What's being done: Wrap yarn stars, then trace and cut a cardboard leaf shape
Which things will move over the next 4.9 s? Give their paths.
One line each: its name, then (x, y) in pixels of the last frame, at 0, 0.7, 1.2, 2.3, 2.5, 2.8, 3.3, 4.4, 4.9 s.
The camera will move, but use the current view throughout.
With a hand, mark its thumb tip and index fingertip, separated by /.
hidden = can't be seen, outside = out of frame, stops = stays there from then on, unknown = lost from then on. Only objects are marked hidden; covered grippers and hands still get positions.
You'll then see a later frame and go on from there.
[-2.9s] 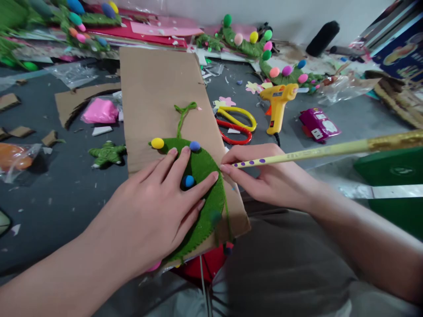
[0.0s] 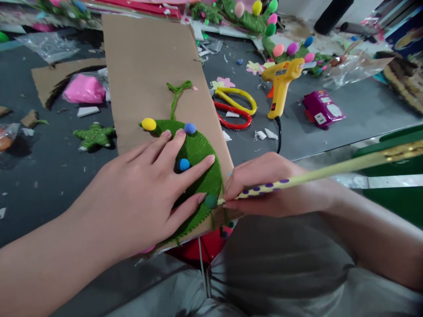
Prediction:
yellow pencil with purple dots: (327, 172) (322, 184) (316, 129) (254, 316) outside outside (274, 313) (269, 238) (274, 234)
right hand: (234, 204)/(234, 207) (229, 215)/(230, 218) (234, 172)/(236, 171) (177, 278)/(187, 297) (170, 282)/(187, 296) (172, 276)/(188, 296) (180, 278)/(189, 287) (186, 270)/(196, 273) (198, 263)/(204, 268)

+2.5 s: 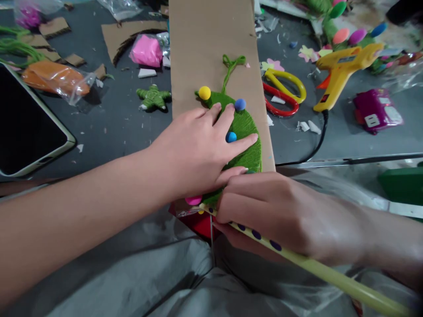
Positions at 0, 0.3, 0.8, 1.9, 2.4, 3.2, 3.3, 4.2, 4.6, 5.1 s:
yellow pencil with purple dots: (311, 266) (307, 266) (337, 260) (333, 205) (340, 201) (333, 210) (327, 206) (344, 203) (351, 206) (360, 200)
right hand: (229, 223)/(237, 240) (228, 221)/(239, 240) (235, 224)/(240, 234) (235, 221)/(246, 225) (247, 218)/(254, 223) (244, 222)/(253, 227) (246, 221)/(255, 227) (252, 220)/(255, 224) (256, 221)/(258, 223) (259, 220)/(262, 220)

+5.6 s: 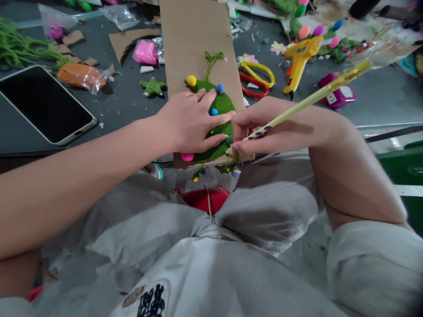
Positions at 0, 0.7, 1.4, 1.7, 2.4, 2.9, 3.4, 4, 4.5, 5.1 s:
yellow pencil with purple dots: (297, 108) (291, 103) (282, 105) (289, 94) (311, 93) (316, 107) (316, 96) (316, 105) (350, 53) outside
left hand: (226, 136)/(233, 114) (224, 139)/(228, 118) (222, 139)/(223, 116) (223, 138)/(223, 120) (225, 138)/(234, 115) (224, 137)/(233, 114) (224, 137)/(232, 113) (223, 136)/(234, 113) (221, 136)/(228, 110) (223, 136)/(225, 104)
right hand: (240, 149)/(242, 151) (234, 149)/(236, 151) (234, 151)/(235, 151) (239, 145)/(245, 146) (250, 140)/(254, 140) (254, 141)/(255, 141) (254, 136)/(256, 137) (252, 141)/(254, 142) (264, 85)/(265, 85) (190, 26)/(201, 53)

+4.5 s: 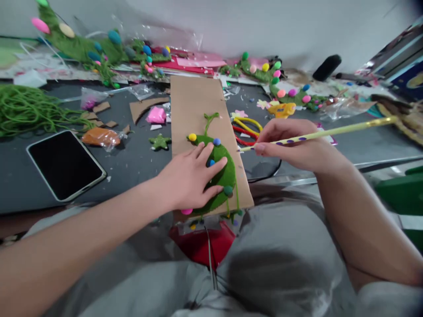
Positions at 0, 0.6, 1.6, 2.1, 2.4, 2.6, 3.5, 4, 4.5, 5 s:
yellow pencil with purple dots: (317, 135) (230, 87) (220, 82) (225, 129) (222, 114) (228, 119) (233, 111) (243, 113) (238, 114) (237, 108)
left hand: (220, 186)/(225, 160) (221, 186)/(223, 155) (221, 184)/(216, 149) (221, 183)/(214, 148) (221, 184)/(214, 150) (220, 184)/(212, 148) (219, 182)/(213, 149) stops
right hand: (254, 149)/(255, 147) (193, 108)/(202, 121) (183, 116)/(189, 125) (197, 129)/(190, 130) (196, 128)/(183, 128) (197, 134)/(198, 134) (194, 132)/(201, 135) (195, 132)/(204, 138) (191, 134)/(205, 141) (189, 134)/(205, 140)

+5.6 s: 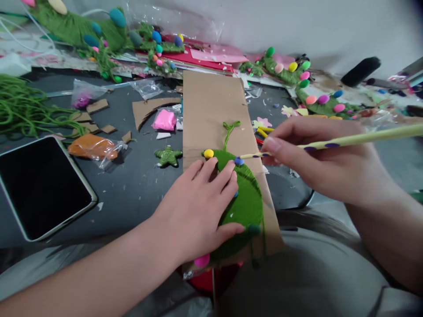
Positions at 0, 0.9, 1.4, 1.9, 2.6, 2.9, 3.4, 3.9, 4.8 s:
yellow pencil with purple dots: (340, 143) (304, 164) (301, 146) (330, 129) (312, 163) (313, 160) (305, 152) (313, 149) (312, 155)
left hand: (244, 222)/(236, 177) (243, 224)/(229, 188) (243, 224)/(231, 186) (243, 223)/(236, 176) (242, 226)/(234, 178) (244, 228)/(234, 180) (242, 226)/(232, 182) stops
right hand: (260, 148)/(264, 155) (227, 173)/(233, 175) (224, 167)/(235, 172) (242, 148)/(250, 159) (239, 174)/(238, 174) (235, 170)/(233, 175) (232, 167)/(235, 171) (231, 167)/(238, 175) (231, 169)/(239, 177)

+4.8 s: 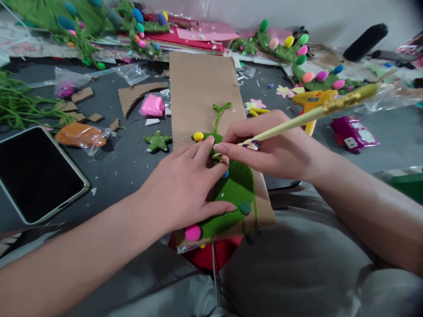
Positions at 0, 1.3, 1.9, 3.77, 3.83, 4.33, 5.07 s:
yellow pencil with purple dots: (295, 122) (287, 111) (281, 114) (286, 123) (284, 114) (268, 98) (253, 106)
right hand: (215, 145)/(226, 155) (217, 144)/(230, 154) (214, 147)/(230, 155) (214, 163)/(227, 170) (214, 156)/(229, 163) (208, 153)/(224, 161) (201, 156)/(218, 162)

